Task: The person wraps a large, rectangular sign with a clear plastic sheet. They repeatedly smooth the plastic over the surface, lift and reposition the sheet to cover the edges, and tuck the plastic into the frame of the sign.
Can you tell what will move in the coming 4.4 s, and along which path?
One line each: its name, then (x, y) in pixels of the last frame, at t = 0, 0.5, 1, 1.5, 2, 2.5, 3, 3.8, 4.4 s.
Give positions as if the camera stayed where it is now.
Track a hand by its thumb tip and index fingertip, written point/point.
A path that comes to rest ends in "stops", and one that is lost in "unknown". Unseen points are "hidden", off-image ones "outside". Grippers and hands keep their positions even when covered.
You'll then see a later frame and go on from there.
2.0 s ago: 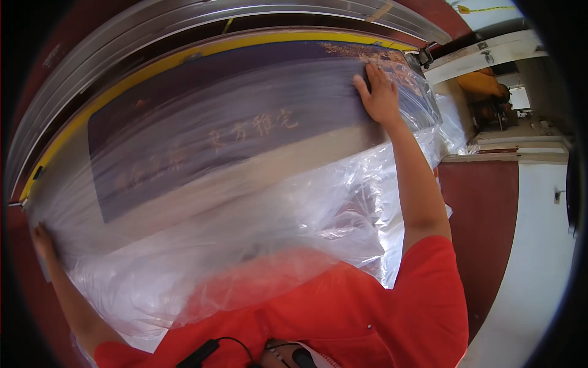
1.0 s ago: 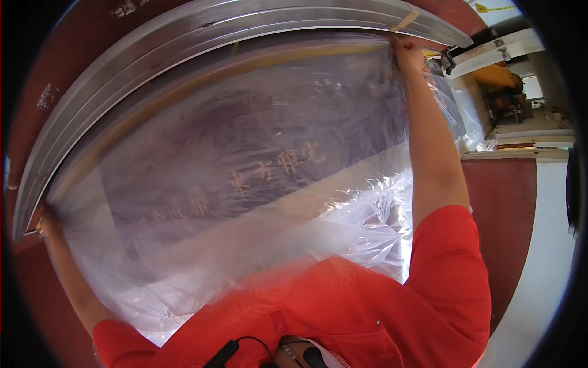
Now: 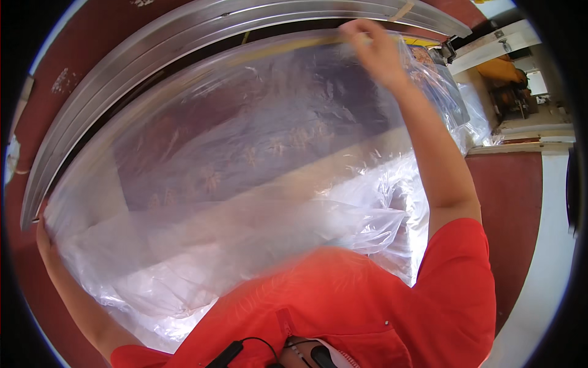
large clear plastic sheet: (243, 179) (296, 210) (336, 184) (332, 189) (260, 205) (320, 173) (281, 200) (209, 244) (182, 290)
left hand: (41, 219)/(46, 213) (105, 152)/(100, 146) (347, 72)/(331, 70) (348, 74)/(341, 73) (81, 307)/(78, 302) (58, 210)/(55, 209) (66, 241)/(61, 243) (69, 231)/(69, 232) (65, 220)/(68, 219)
right hand: (347, 34)/(349, 30) (285, 182)/(279, 133) (335, 186)/(350, 143) (342, 180)/(352, 141) (273, 168)/(270, 155) unknown

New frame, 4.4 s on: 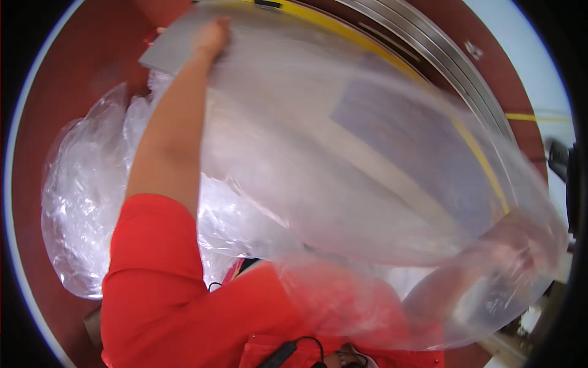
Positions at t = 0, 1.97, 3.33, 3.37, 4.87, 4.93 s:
large clear plastic sheet: (345, 184) (314, 200) (372, 213) (372, 213) (372, 172) (373, 174)
left hand: (228, 18)/(223, 22) (173, 31)/(173, 25) (175, 38)/(170, 38) (171, 39)/(167, 38) (220, 6)/(212, 8) (219, 6)/(213, 9)
right hand: (530, 247)/(520, 236) (435, 268)/(444, 260) (459, 228)/(475, 217) (460, 225)/(474, 215) (497, 191)/(493, 190) (497, 192)/(493, 191)

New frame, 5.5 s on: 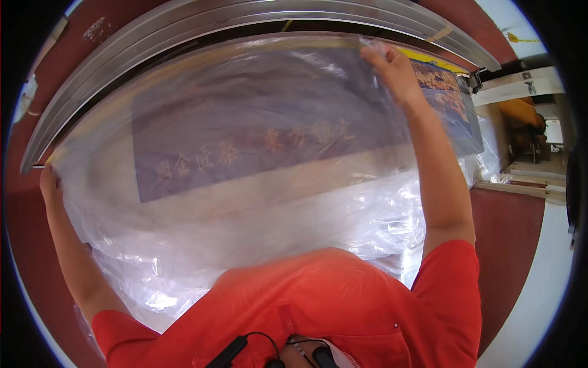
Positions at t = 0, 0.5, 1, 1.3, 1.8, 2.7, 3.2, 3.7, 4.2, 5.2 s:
large clear plastic sheet: (248, 170) (277, 188) (244, 230) (245, 206) (284, 233) (288, 194) (274, 228) (257, 230) (234, 221) (234, 192)
left hand: (46, 168)/(49, 166) (298, 59)/(286, 61) (69, 183)/(68, 188) (68, 174)/(66, 179) (69, 165)/(67, 169) (74, 167)/(73, 169) (79, 192)/(78, 197) (76, 204)/(76, 209) (76, 206)/(76, 210) (56, 148)/(58, 148)
right hand: (367, 50)/(367, 53) (341, 62)/(343, 69) (328, 178)/(330, 132) (440, 173)/(441, 170) (467, 232)/(465, 216) (466, 122)/(468, 106) (363, 155)/(369, 125) (359, 133)/(363, 130) (355, 117)/(362, 120) (391, 64)/(392, 70)

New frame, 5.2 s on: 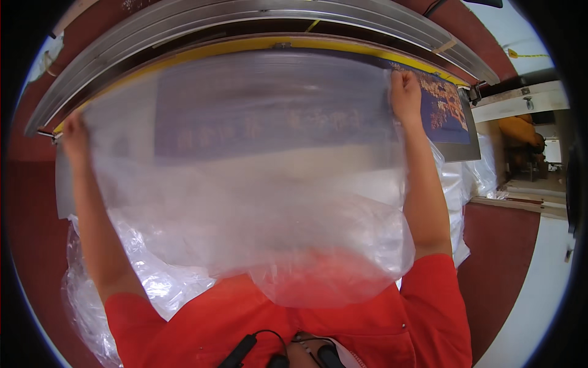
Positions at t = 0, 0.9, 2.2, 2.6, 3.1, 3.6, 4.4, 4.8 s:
large clear plastic sheet: (248, 170) (251, 153) (297, 255) (233, 257) (287, 223) (295, 189) (208, 197) (216, 202)
left hand: (76, 113)/(78, 115) (103, 99)/(95, 104) (294, 166)/(290, 162) (21, 230)/(24, 209) (81, 121)/(80, 112) (71, 189)/(66, 186) (72, 156)/(71, 163) (72, 153)/(73, 155)
right hand: (396, 70)/(397, 75) (400, 53)/(395, 57) (324, 193)/(319, 175) (287, 216)/(284, 201) (495, 197)/(493, 195) (460, 154)/(468, 143) (411, 71)/(412, 60) (137, 181)/(141, 164)

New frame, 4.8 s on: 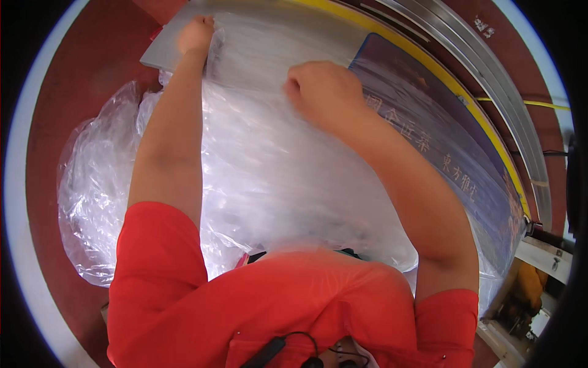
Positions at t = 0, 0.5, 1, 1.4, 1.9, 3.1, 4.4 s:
large clear plastic sheet: (308, 166) (371, 183) (449, 221) (395, 185) (392, 180) (383, 159) (419, 200)
left hand: (209, 16)/(205, 20) (217, 19)/(205, 24) (201, 22)/(191, 26) (200, 24)/(190, 30) (129, 41)/(144, 35) outside/(243, 3) (334, 80)/(327, 80)
right hand: (295, 91)/(308, 81) (473, 300)/(461, 283) unknown

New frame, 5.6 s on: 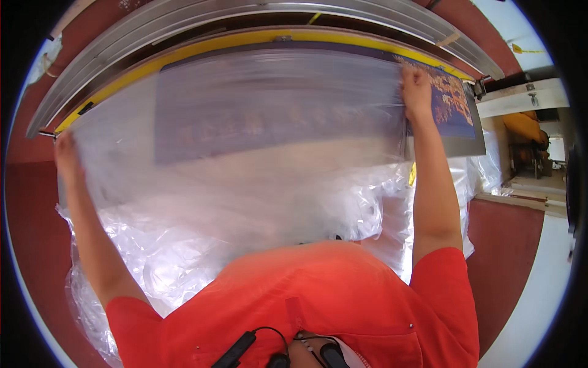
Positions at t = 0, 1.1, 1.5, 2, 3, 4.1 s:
large clear plastic sheet: (243, 161) (196, 151) (206, 165) (231, 179) (176, 248) (308, 216)
left hand: (63, 134)/(67, 131) (61, 145)/(62, 143) (126, 271)/(128, 272) (221, 194)/(223, 189) (186, 276)/(177, 265) (372, 86)/(379, 70)
right hand: (407, 65)/(405, 74) (429, 51)/(419, 57) (410, 37)/(404, 47) (437, 118)/(446, 107) (440, 139)/(446, 122) (416, 181)/(424, 167)

